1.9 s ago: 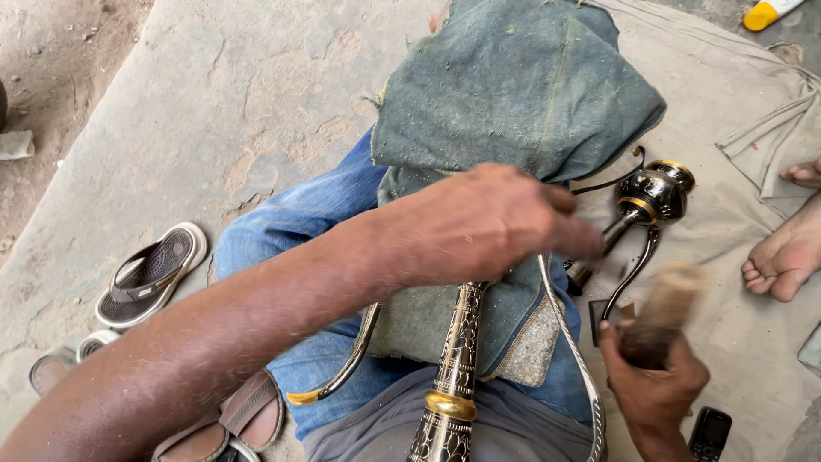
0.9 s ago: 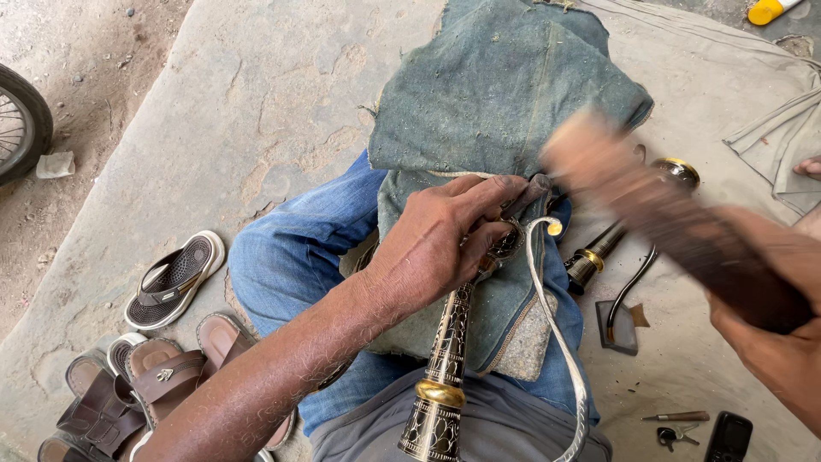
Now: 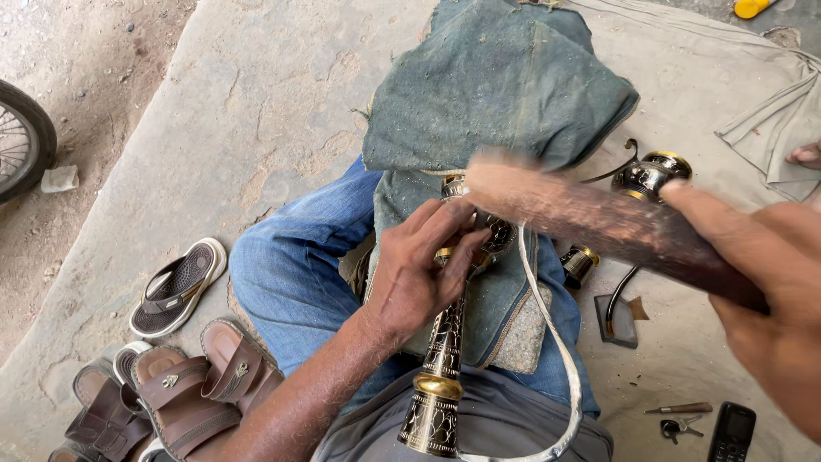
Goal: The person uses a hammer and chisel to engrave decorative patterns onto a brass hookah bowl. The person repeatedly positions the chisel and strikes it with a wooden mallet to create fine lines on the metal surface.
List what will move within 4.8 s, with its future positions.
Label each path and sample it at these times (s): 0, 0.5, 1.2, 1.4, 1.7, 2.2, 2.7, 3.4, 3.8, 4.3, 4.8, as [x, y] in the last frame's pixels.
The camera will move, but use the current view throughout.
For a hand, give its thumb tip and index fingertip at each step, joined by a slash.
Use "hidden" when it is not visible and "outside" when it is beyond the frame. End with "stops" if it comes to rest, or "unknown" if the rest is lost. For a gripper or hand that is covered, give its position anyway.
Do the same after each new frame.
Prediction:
wooden mallet stick: [629, 234] [587, 235] [700, 390] [684, 315] [694, 325] [633, 332] [632, 296] [667, 206] [624, 243] [749, 245] [727, 269]
small steel chisel: [472, 221] [443, 213] [404, 203] [479, 205] [526, 233] [530, 251] [522, 237] [473, 212] [462, 212] [506, 201] [525, 224]
left hand: [479, 239]/[477, 203] [473, 242]/[464, 227] [426, 228]/[416, 212] [472, 237]/[482, 203] [503, 244]/[554, 219] [519, 226]/[572, 229] [498, 240]/[549, 218] [468, 238]/[469, 196] [473, 237]/[467, 199] [490, 235]/[506, 186] [495, 247]/[528, 209]
right hand: [701, 276]/[674, 190] [667, 271]/[649, 182] [593, 372]/[613, 361] [601, 352]/[610, 338] [602, 366]/[624, 343] [595, 346]/[621, 339] [626, 337]/[648, 318] [661, 285]/[661, 243] [680, 300]/[685, 275] [662, 330]/[687, 306] [650, 343]/[669, 321]

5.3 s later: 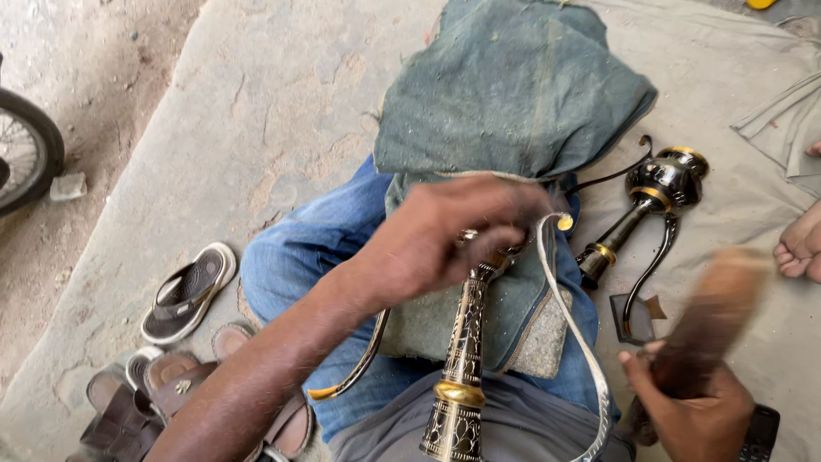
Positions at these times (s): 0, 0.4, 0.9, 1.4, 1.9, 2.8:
wooden mallet stick: [699, 340] [688, 318] [761, 347] [774, 356] [690, 346] [696, 328]
small steel chisel: [529, 212] [485, 192] [543, 233] [551, 244] [557, 271] [566, 248]
left hand: [505, 237]/[546, 200] [482, 227]/[491, 173] [515, 245]/[564, 212] [520, 250]/[577, 223] [542, 243]/[580, 258] [546, 231]/[603, 230]
right hand: [634, 360]/[653, 350] [655, 346]/[667, 313] [657, 358]/[683, 329] [666, 349]/[695, 343] [639, 318]/[651, 328] [618, 346]/[643, 340]

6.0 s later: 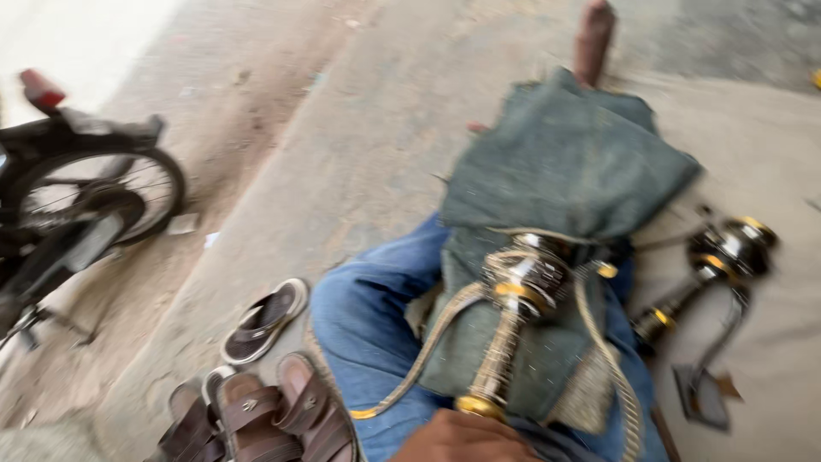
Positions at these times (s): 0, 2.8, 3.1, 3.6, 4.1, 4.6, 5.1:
wooden mallet stick: [662, 430] [662, 430] [662, 430] [662, 430] [662, 430] [703, 325] [732, 414]
small steel chisel: hidden hidden hidden hidden [484, 232] [517, 204] [576, 247]
thin holding rope: [541, 232] [540, 229] [541, 247] [548, 249] stops
right hand: [652, 426]/[674, 427] [594, 248]/[590, 234] [616, 280]/[615, 268] [723, 424]/[735, 406] [644, 419]/[650, 381] [638, 342]/[706, 312] [693, 418]/[726, 392]

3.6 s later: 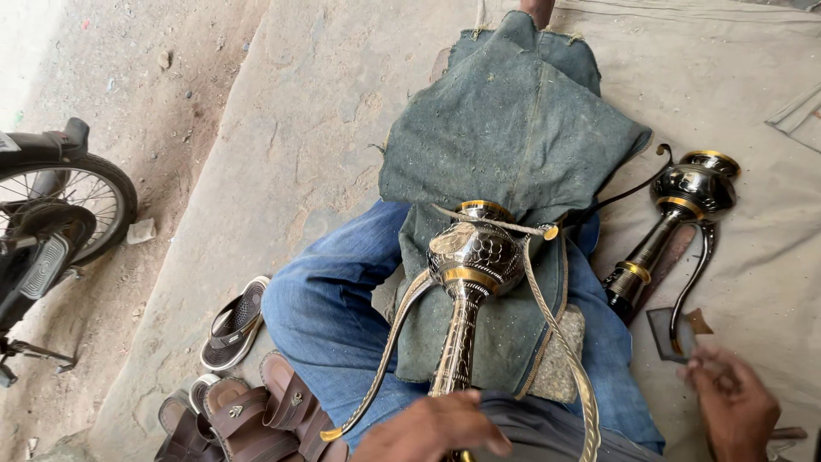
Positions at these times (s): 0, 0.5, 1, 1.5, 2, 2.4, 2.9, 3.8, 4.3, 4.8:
wooden mallet stick: [670, 257] [670, 257] [667, 253] [694, 339] [731, 373] [633, 341] [640, 316] [632, 175] [667, 203] [746, 289]
small steel chisel: hidden [428, 212] [462, 174] [523, 217] [557, 258] [561, 277] [554, 255] [481, 234] [524, 229] [563, 253]
left hand: [477, 440]/[486, 431] [432, 235]/[434, 226] [466, 194]/[473, 170] [509, 249]/[519, 223] [538, 242]/[588, 238] [552, 252]/[596, 263] [526, 237]/[572, 225] [498, 258]/[479, 216] [512, 262]/[518, 219] [528, 272]/[567, 232]
right hand: [689, 354]/[699, 336] [618, 359]/[621, 322] [607, 286]/[669, 248] [662, 353]/[691, 323] [670, 381]/[690, 339] [605, 387]/[628, 372] [627, 385]/[646, 364] [689, 268]/[707, 255] [693, 292]/[707, 278] [680, 339]/[698, 317]

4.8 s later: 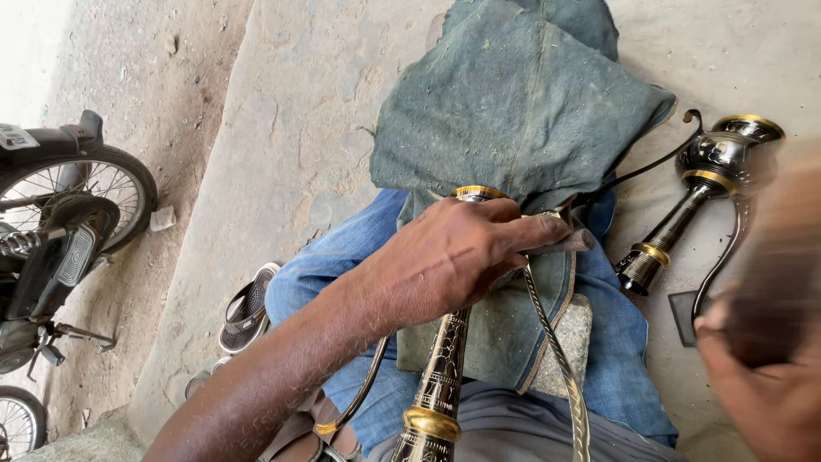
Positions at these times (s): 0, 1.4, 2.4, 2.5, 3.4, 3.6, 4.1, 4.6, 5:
wooden mallet stick: [776, 276] [718, 262] [776, 164] [792, 332] [615, 155] [702, 125] [696, 220] [654, 295] [646, 292]
small steel chisel: [562, 244] [571, 233] [506, 204] [486, 215] [492, 217] [511, 212] [560, 220] [563, 255] [563, 267]
left hand: [524, 265]/[566, 221] [546, 240]/[602, 213] [508, 243]/[506, 199] [502, 242]/[483, 212] [502, 249]/[490, 203] [513, 246]/[513, 196] [529, 254]/[562, 205] [536, 266]/[594, 244] [533, 284]/[596, 261]
right hand: [699, 327]/[721, 302] [651, 323]/[675, 278] [739, 265]/[749, 242] [748, 255]/[767, 237] [730, 233]/[685, 177] [709, 230]/[686, 182] [699, 305]/[704, 258] [653, 352]/[674, 320] [643, 332]/[664, 315]

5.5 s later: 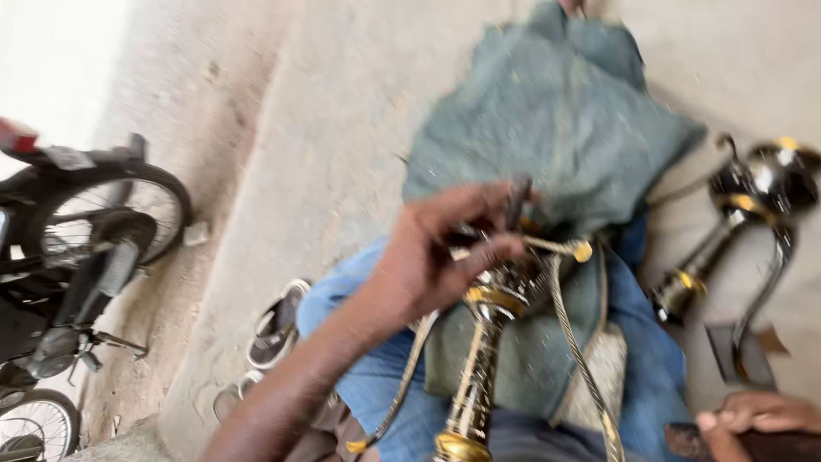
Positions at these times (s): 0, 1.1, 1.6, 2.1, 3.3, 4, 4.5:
wooden mallet stick: [757, 447] [703, 186] [646, 196] outside [759, 186] [811, 351] [701, 368]
small steel chisel: [516, 208] [512, 230] [507, 252] [531, 221] [580, 224] [601, 241] [613, 274]
left hand: [520, 251]/[535, 192] [527, 264]/[511, 211] [528, 271]/[505, 244] [539, 254]/[526, 203] [561, 264]/[579, 216] [565, 256]/[606, 224] [570, 293]/[641, 272]
right hand: [690, 383]/[713, 383] [768, 259]/[774, 234] [742, 248]/[706, 192] outside [759, 298]/[750, 233] [718, 379]/[743, 336] [659, 436]/[682, 394]

